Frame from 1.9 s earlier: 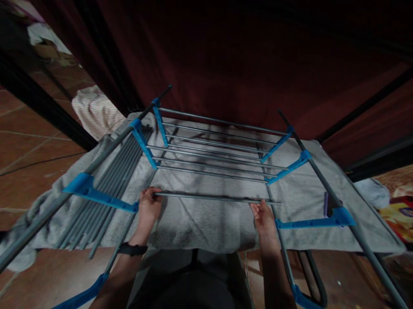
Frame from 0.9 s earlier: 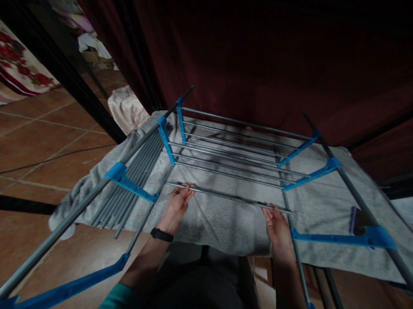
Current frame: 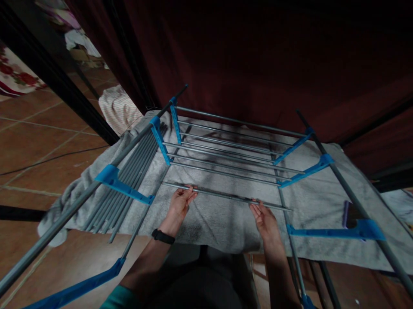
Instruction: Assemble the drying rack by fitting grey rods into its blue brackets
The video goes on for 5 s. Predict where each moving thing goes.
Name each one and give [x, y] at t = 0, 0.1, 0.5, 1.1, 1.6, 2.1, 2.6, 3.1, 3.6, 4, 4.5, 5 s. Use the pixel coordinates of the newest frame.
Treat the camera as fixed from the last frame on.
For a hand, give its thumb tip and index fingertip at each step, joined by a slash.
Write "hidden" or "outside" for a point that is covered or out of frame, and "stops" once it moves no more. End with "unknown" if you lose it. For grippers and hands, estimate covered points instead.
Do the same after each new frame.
left hand: [193, 188]/[191, 188] [195, 189]/[192, 188] [199, 190]/[195, 191] [205, 192]/[204, 196] [209, 202]/[210, 200] [204, 200]/[213, 196] [206, 201]/[214, 194] [203, 199]/[210, 193] [188, 196]/[194, 188] [176, 190]/[172, 176] [178, 185]/[170, 181] [181, 185]/[179, 183]
right hand: [259, 206]/[262, 207] [255, 205]/[257, 207] [245, 204]/[247, 204] [241, 203]/[243, 203] [241, 202]/[242, 202] [241, 203]/[243, 203] [243, 203]/[244, 204] [244, 203]/[244, 204] stops

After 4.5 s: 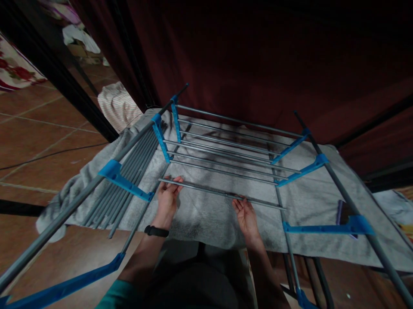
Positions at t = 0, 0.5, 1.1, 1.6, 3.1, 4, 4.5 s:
grey metal rod: [221, 193] [219, 192] [218, 190] [218, 189] [214, 189] stops
left hand: [178, 183]/[170, 178] [181, 183]/[179, 180] [180, 182]/[178, 181] [188, 183]/[184, 183] stops
right hand: [245, 201]/[244, 202] [244, 201]/[244, 201] [260, 201]/[262, 201] [262, 200]/[263, 203] [261, 200]/[263, 201] [265, 201]/[264, 200] [271, 203]/[273, 202]

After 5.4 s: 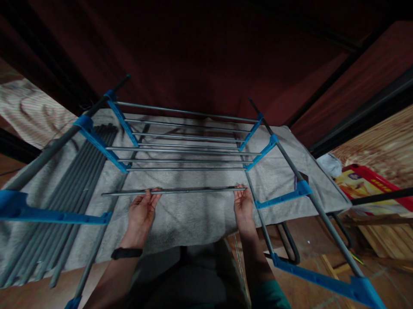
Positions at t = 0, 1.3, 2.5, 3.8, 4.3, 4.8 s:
grey metal rod: [185, 191] [188, 191] [189, 192] [186, 185] [177, 181] [163, 181]
left hand: [151, 191]/[148, 195] [153, 193]/[149, 198] [119, 195]/[122, 194] [166, 186]/[163, 183] [163, 182]/[158, 178] [169, 184]/[164, 178]
right hand: [246, 189]/[245, 188] [239, 189]/[241, 192] [242, 191]/[243, 191] [241, 190]/[243, 191] [241, 191]/[243, 189] [235, 191]/[235, 188]

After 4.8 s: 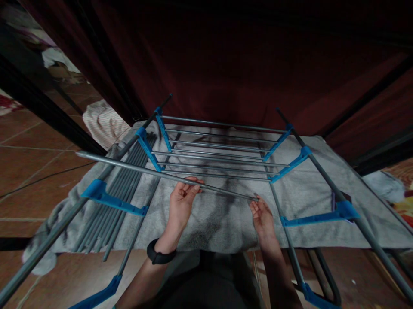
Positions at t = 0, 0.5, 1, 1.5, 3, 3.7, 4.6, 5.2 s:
grey metal rod: [192, 183] [184, 183] [177, 182] [174, 182] [162, 165] [164, 152] [191, 186] [206, 192]
left hand: [200, 186]/[195, 180] [202, 188]/[197, 183] [204, 189]/[199, 184] [205, 190]/[199, 185] [215, 199]/[212, 193] [218, 209]/[217, 202] [206, 189]/[201, 185] [205, 191]/[202, 190]
right hand: [259, 201]/[259, 198] [255, 201]/[256, 199] [250, 201]/[253, 197] [248, 200]/[252, 202] [227, 210]/[227, 208] [215, 214]/[214, 216] [261, 204]/[264, 201] [263, 201]/[264, 201]

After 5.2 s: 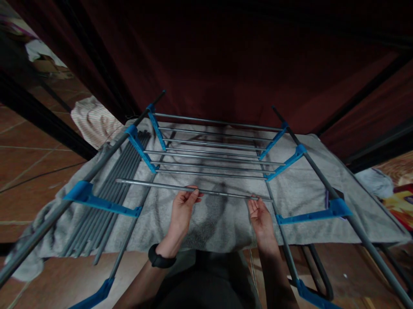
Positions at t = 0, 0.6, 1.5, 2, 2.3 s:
grey metal rod: [201, 191] [213, 194] [218, 198] [220, 198] [224, 198]
left hand: [199, 191]/[196, 190] [171, 188]/[170, 192] [162, 196]/[158, 194] [162, 197]/[161, 196] [163, 202]/[167, 198]
right hand: [258, 200]/[259, 200] [256, 199]/[258, 198] [250, 199]/[252, 201] stops

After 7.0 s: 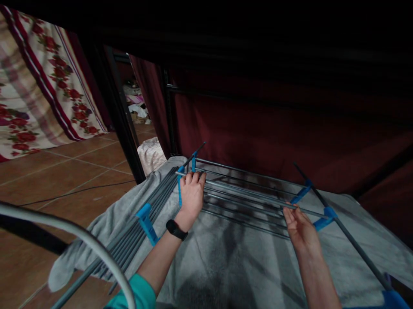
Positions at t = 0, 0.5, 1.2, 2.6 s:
left hand: [201, 183]/[206, 173] [202, 180]/[207, 175] [201, 185]/[203, 176] [182, 178]/[182, 167]
right hand: [295, 208]/[295, 208] [293, 206]/[295, 210] [284, 202]/[284, 204] [186, 179]/[183, 178]

